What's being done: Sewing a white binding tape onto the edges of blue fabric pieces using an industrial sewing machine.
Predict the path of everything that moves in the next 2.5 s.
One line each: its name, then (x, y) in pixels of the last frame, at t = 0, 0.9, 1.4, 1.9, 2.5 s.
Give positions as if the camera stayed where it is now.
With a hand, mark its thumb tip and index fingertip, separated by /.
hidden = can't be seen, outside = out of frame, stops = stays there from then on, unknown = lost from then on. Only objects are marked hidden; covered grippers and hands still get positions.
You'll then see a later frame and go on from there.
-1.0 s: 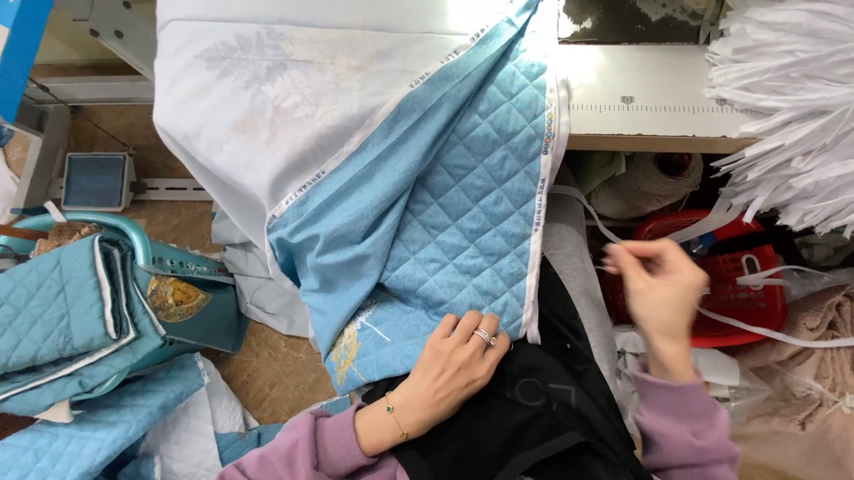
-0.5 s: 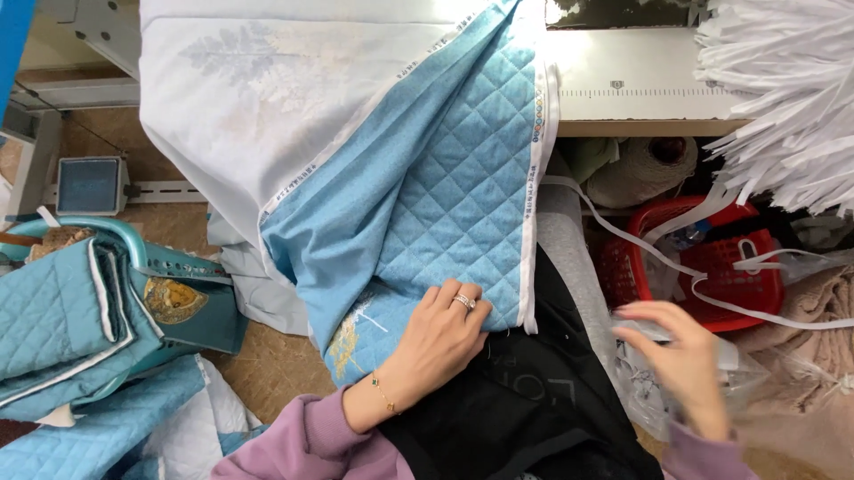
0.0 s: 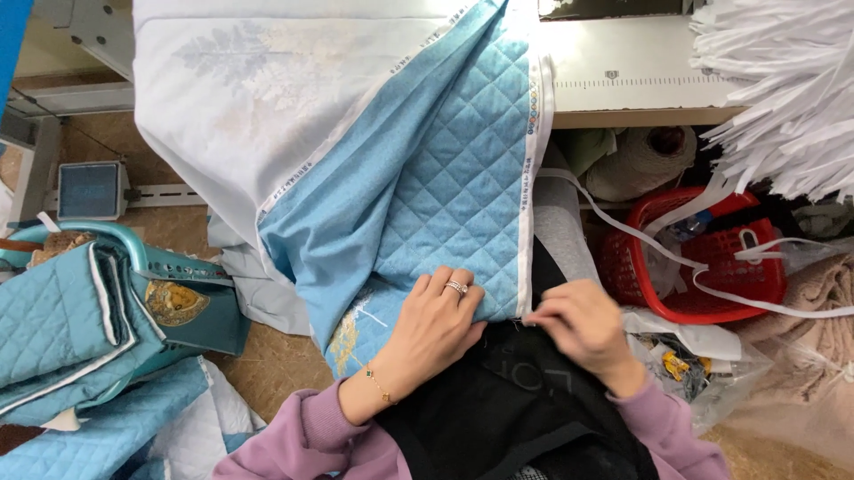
blue quilted fabric piece with pale backing: (376, 180) (384, 172) (383, 164) (376, 167) (370, 162)
white binding tape strip: (532, 187) (534, 198) (528, 197) (558, 177) (519, 206)
left hand: (477, 321)/(472, 298) (497, 310)/(518, 284) (475, 288)/(481, 262) (560, 254)/(557, 269) (514, 331)/(531, 342)
right hand: (527, 310)/(536, 314) (537, 319)/(539, 311) (611, 310)/(608, 314) (582, 207)/(575, 193) (517, 278)/(487, 258)

